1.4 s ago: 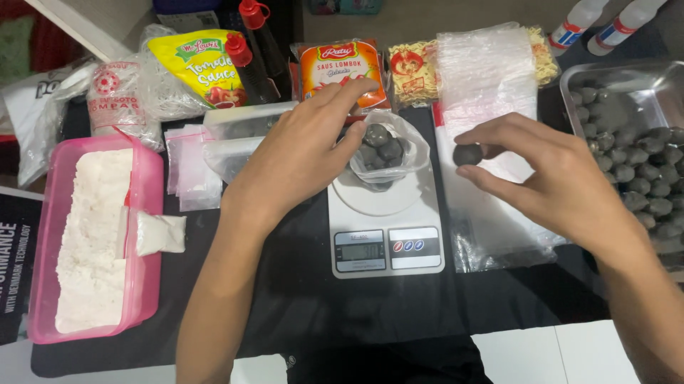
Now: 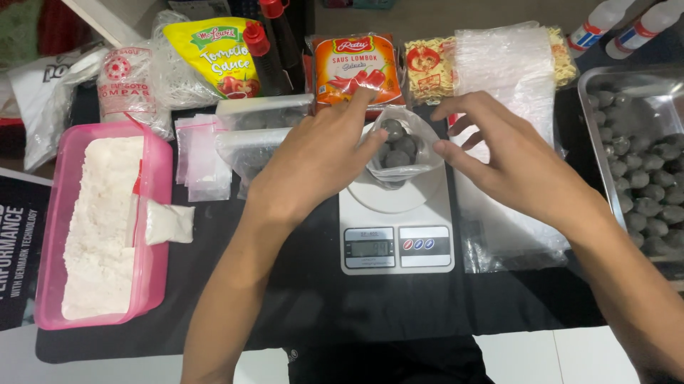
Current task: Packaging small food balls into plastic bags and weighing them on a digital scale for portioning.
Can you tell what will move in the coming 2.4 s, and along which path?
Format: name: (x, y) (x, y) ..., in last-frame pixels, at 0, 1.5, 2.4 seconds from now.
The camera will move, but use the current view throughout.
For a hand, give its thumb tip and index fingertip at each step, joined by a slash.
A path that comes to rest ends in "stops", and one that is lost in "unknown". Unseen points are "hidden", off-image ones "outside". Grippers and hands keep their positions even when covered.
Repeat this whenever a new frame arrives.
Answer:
left hand: (382, 133)/(373, 106) (370, 128)/(368, 112) (365, 136)/(372, 122)
right hand: (438, 150)/(435, 123) (431, 153)/(400, 117) (438, 152)/(403, 133)

